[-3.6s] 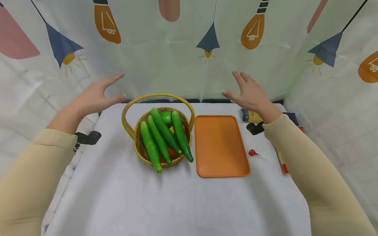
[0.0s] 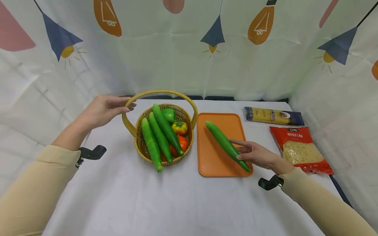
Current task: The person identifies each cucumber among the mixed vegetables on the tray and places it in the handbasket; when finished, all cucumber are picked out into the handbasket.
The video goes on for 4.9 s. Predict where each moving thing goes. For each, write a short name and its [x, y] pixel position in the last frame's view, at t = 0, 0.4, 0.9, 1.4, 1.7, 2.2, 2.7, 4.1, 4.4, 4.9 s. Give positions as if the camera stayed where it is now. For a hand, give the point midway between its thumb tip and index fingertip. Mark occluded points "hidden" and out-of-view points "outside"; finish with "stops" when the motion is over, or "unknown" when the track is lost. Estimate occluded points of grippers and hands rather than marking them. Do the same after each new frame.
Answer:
green cucumber: [227, 146] [215, 140] [204, 140] stops
right hand: [228, 150] [212, 145] [198, 146] [197, 145] [197, 144] [199, 144] [193, 136] [160, 133] [161, 132] [170, 129]

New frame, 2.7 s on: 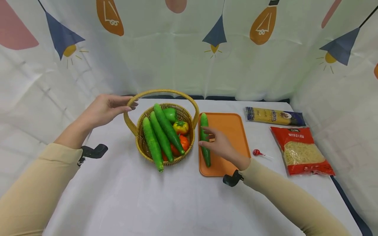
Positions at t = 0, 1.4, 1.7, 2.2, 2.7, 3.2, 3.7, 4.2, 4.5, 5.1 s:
green cucumber: [168, 129] [166, 129] [168, 129] [174, 128] [204, 143] [229, 150] [224, 140] [216, 138] [212, 137] [212, 138]
right hand: [194, 136] [162, 132] [163, 131] [171, 129] [204, 145] [230, 154] [222, 142] [212, 140] [209, 139] [209, 140]

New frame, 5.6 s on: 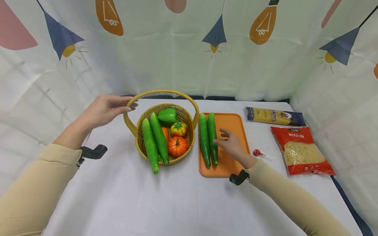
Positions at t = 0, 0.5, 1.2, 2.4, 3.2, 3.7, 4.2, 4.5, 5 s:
green cucumber: [159, 138] [159, 138] [159, 138] [159, 137] [164, 137] [173, 133] [194, 137] [216, 152] [237, 147]
right hand: [212, 135] [192, 131] [156, 140] [154, 142] [159, 141] [170, 138] [197, 145] [221, 158] [239, 153]

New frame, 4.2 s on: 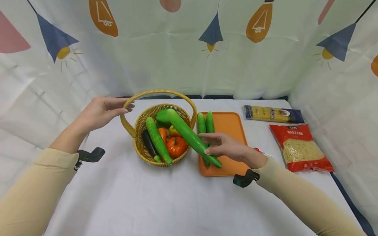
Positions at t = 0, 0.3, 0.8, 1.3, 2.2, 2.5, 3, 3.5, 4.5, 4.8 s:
green cucumber: [192, 138] [215, 152] [236, 146] [227, 136] [220, 136] stops
right hand: [196, 145] [219, 158] [238, 152] [224, 142] [217, 142] [218, 142] [220, 141] [216, 135] [157, 141] [153, 144]

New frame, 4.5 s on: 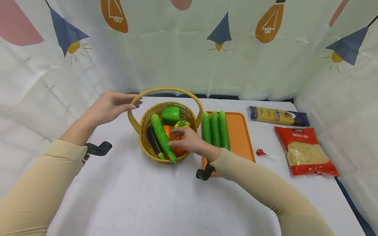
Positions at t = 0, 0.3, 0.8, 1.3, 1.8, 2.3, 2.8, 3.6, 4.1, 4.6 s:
bumpy light green cucumber: [162, 138] [162, 138] [163, 138] [163, 138] [166, 134] [184, 132] [218, 145] [245, 137] [237, 136] [234, 136]
right hand: [162, 139] [158, 141] [158, 141] [158, 142] [161, 137] [185, 137] [222, 151] [247, 143] [235, 140] [231, 142]

